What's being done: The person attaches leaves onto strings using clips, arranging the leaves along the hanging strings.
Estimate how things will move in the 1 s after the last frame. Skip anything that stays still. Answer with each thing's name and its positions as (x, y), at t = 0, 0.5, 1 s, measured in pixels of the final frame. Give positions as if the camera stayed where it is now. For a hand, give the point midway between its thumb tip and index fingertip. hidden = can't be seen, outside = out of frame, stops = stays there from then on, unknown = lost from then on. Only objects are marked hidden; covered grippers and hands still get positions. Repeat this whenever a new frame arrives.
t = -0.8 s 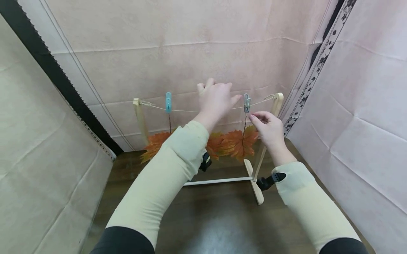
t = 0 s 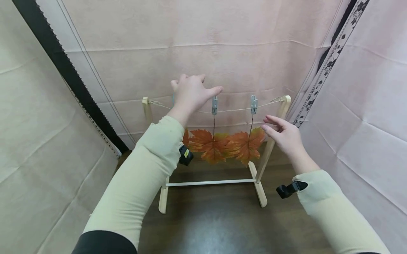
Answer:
left hand: (213, 81) (195, 75) (170, 73)
right hand: (263, 121) (268, 124) (273, 129)

